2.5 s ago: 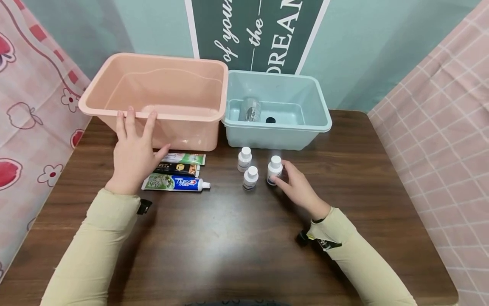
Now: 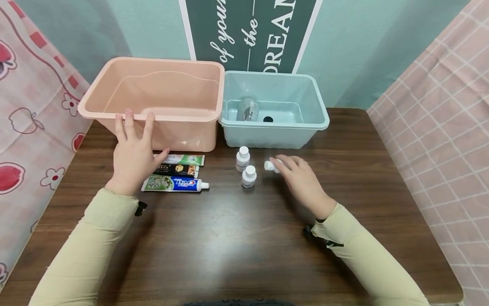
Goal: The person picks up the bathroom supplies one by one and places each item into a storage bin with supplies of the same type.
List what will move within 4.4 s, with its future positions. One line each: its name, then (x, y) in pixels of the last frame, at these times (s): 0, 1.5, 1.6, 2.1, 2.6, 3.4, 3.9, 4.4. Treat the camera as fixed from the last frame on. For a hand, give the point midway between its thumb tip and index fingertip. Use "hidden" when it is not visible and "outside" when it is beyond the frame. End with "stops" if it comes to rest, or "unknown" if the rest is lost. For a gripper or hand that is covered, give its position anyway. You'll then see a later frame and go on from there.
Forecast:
small white bottle: (274, 166) (278, 156) (278, 154) (281, 148) (285, 141) (288, 133) (289, 130) (291, 120)
right hand: (282, 167) (289, 156) (289, 154) (293, 148) (296, 141) (301, 133) (301, 131) (300, 121)

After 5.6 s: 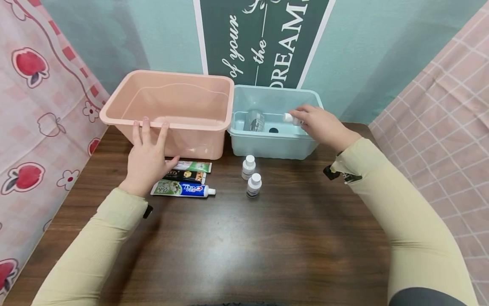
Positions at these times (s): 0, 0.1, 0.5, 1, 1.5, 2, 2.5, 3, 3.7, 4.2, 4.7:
small white bottle: (293, 120) (293, 120) (293, 119) (292, 113) (291, 106) (293, 101) (291, 99) (289, 99) (289, 99) (287, 106) (283, 114)
right hand: (302, 118) (301, 118) (301, 117) (300, 112) (299, 105) (300, 101) (299, 98) (298, 98) (296, 100) (294, 106) (291, 116)

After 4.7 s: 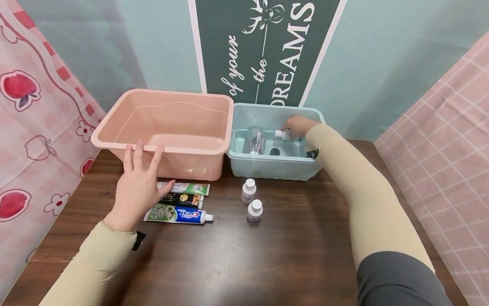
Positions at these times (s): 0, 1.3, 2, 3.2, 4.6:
small white bottle: (284, 134) (289, 145) stops
right hand: (293, 135) (302, 119) (307, 127) (309, 153) (301, 182)

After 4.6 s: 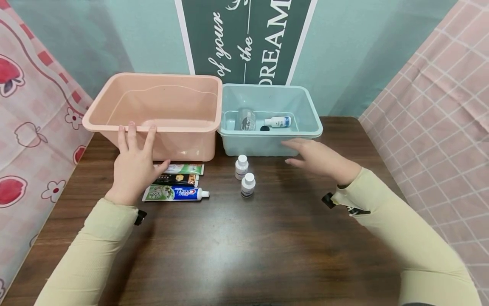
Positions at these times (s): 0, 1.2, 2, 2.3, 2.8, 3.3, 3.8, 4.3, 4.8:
small white bottle: (248, 184) (248, 184) (248, 184) (248, 185) (251, 181) (256, 178) (260, 176) (265, 174) (269, 172)
right hand: (290, 153) (270, 174) (253, 184) (252, 185) (255, 178) (258, 176) (263, 177) (270, 176) (276, 173)

